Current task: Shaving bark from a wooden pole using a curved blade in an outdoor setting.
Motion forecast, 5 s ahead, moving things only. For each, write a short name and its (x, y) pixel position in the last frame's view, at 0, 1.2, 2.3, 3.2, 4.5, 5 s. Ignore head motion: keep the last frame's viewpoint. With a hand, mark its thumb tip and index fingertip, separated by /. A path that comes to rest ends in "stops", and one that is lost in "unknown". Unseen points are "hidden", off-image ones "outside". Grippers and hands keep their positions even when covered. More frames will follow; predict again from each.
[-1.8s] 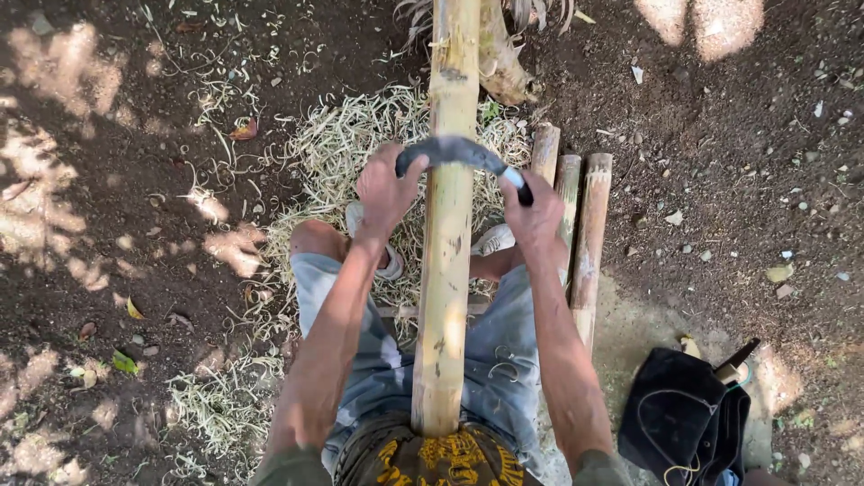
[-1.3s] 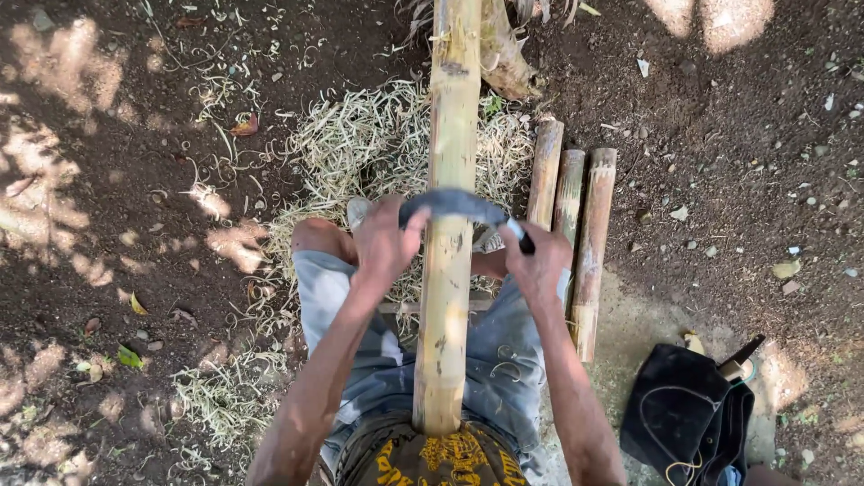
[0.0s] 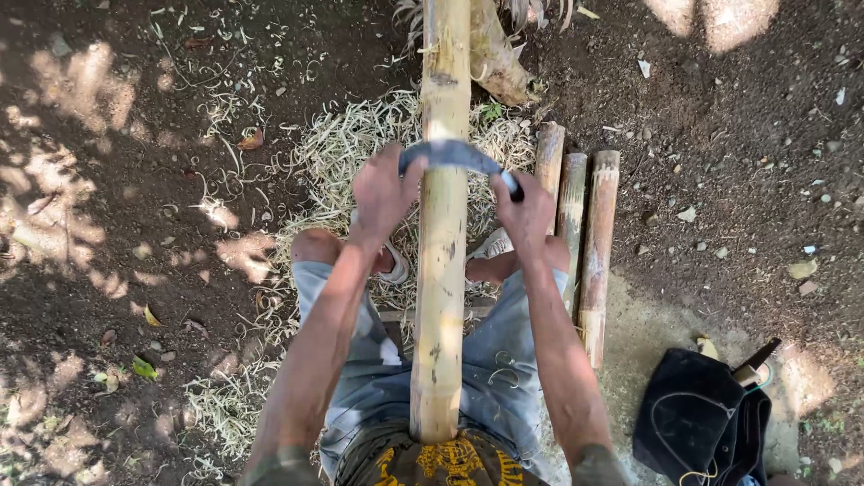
curved sickle blade: (466, 155) (474, 108) (475, 110) (474, 243) (538, 216) (523, 215)
long shaved bamboo pole: (443, 216) (443, 216) (443, 216) (443, 216) (457, 237) (460, 238)
left hand: (421, 157)/(405, 167) (414, 107)/(407, 104) (435, 106)/(415, 101) (444, 278)/(431, 242) (437, 361)/(446, 323) (448, 365)/(452, 331)
right hand: (496, 177)/(508, 179) (498, 126)/(506, 140) (496, 132)/(500, 140) (499, 269)/(495, 272) (531, 271)/(516, 276) (523, 268)/(507, 273)

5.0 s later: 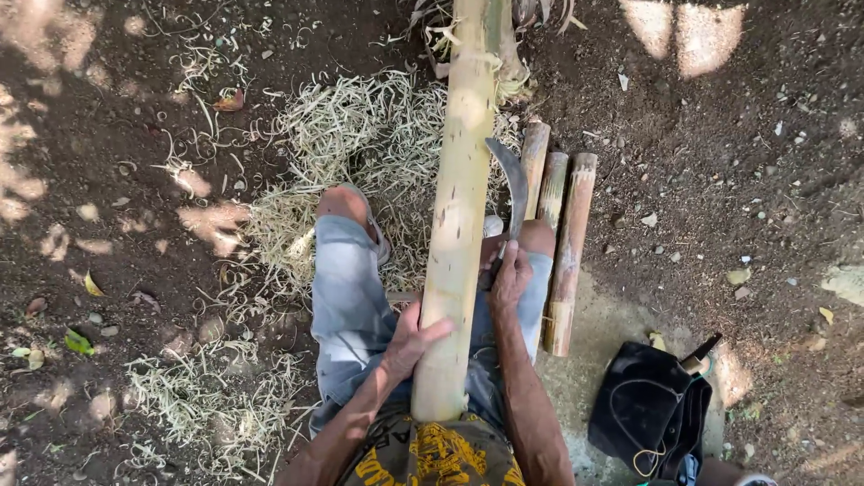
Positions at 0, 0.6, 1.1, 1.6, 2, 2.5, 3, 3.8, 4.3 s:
curved sickle blade: (518, 193) (524, 194) (536, 182) (518, 173) (486, 135) (482, 116) (489, 125) (485, 79) (487, 106)
left hand: (450, 325)/(450, 296) (452, 332)/(457, 313) (455, 349)/(456, 318) (467, 347)/(457, 308) (421, 219)/(409, 201) (413, 51)/(422, 71) (404, 69)/(417, 91) (395, 33)/(409, 54) (401, 67)/(414, 87)
right hand: (514, 243)/(498, 248) (519, 244)/(501, 250) (535, 235)/(524, 248) (527, 228)/(524, 236) (510, 171)/(529, 154) (517, 118)/(514, 92) (570, 80)/(565, 79) (552, 26)/(546, 30) (555, 55)/(550, 58)

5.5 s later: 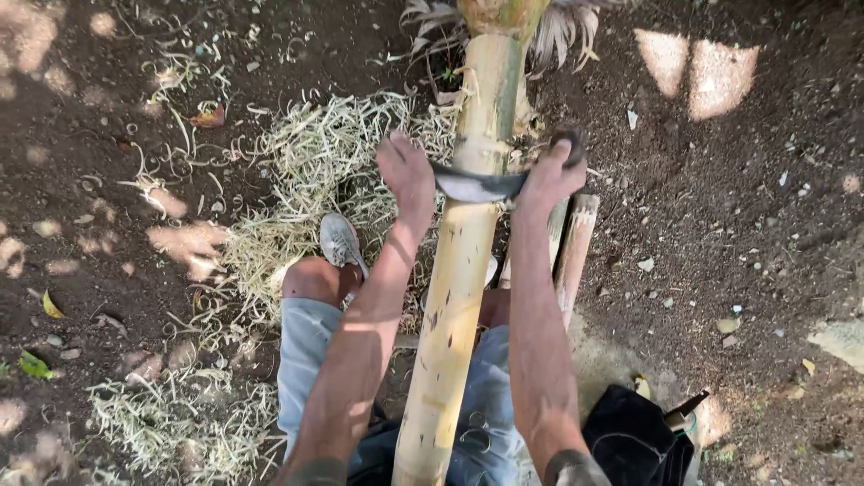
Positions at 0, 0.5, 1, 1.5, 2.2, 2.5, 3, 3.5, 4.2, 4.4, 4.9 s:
curved sickle blade: (490, 188) (486, 167) (484, 201) (488, 162) (483, 202) (483, 171) (483, 137) (481, 186) (487, 185) (483, 172) (482, 157)
left hand: (398, 128)/(412, 144) (398, 117)/(414, 134) (395, 155)/(411, 171) (399, 122)/(414, 136) (393, 158)/(406, 167) (394, 131)/(407, 143) (398, 101)/(410, 113) (390, 135)/(408, 151) (399, 116)/(415, 135) (402, 97)/(414, 114) (401, 90)/(411, 108)
right hand: (563, 136)/(561, 133) (563, 126)/(562, 123) (560, 153)/(561, 150) (564, 125)/(566, 118) (558, 147)/(564, 145) (562, 115)/(564, 114) (560, 91)/(560, 88) (553, 146)/(549, 147) (560, 146)/(554, 142) (556, 123)/(548, 129) (552, 115)/(542, 119)

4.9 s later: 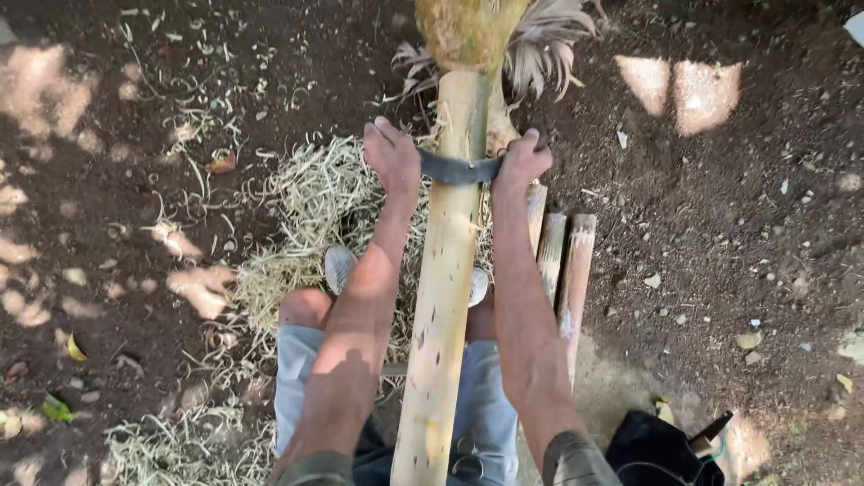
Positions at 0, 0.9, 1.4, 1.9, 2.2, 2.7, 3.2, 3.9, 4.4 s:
curved sickle blade: (466, 171) (467, 178) (468, 153) (469, 175) (466, 168) (468, 158) (462, 162) (466, 166) (466, 169)

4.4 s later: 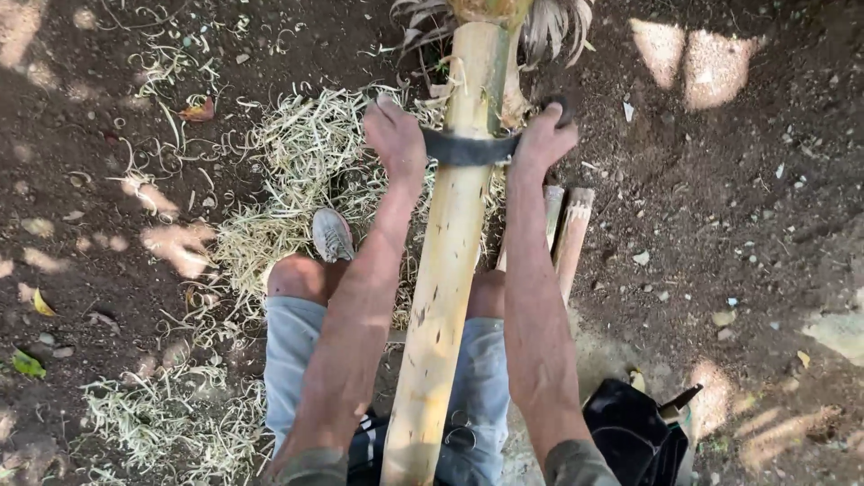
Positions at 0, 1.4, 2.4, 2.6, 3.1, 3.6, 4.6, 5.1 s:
curved sickle blade: (479, 151) (475, 181) (481, 138) (478, 189) (487, 143) (492, 109) (478, 187) (471, 181)
left hand: (383, 95)/(403, 116) (381, 140)/(397, 156) (389, 77)/(408, 88) (389, 123)/(408, 136) (406, 68)/(416, 89) (411, 29)/(425, 44) (398, 117)/(413, 130) (400, 131)/(408, 155)
right hand: (552, 106)/(546, 110) (553, 127)/(552, 125) (560, 96)/(550, 101) (551, 148)/(545, 144) (554, 116)/(544, 117) (562, 77)/(552, 81) (543, 142)/(537, 136) (541, 142)/(530, 144)

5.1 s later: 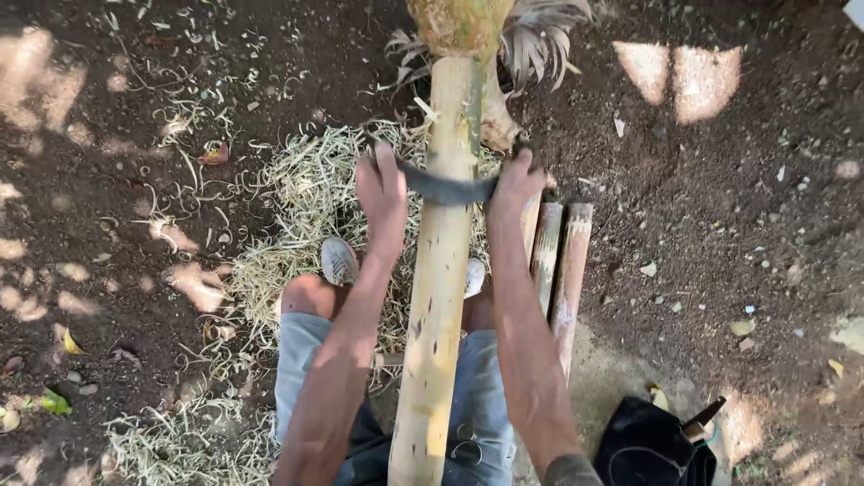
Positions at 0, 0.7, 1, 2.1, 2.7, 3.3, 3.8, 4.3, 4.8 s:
curved sickle blade: (458, 192) (438, 238) (438, 233) (461, 183) (465, 180) (463, 136) (465, 173) (465, 139) (462, 203)
long shaved bamboo pole: (440, 271) (444, 303) (441, 297) (437, 266) stops
left hand: (382, 148)/(393, 170) (441, 362)/(439, 333) (438, 352)/(435, 329) (372, 146)/(389, 160) (379, 134)/(395, 148) (381, 103)/(395, 116) (376, 135)/(393, 148) (381, 106)/(389, 114) (374, 172)/(391, 181)
right hand: (524, 151)/(514, 154) (514, 177)/(517, 181) (512, 181)/(509, 184) (532, 131)/(530, 132) (535, 133)/(531, 134) (541, 74)/(535, 87) (540, 115)/(546, 120) (540, 79)/(546, 91) (526, 149)/(526, 148)

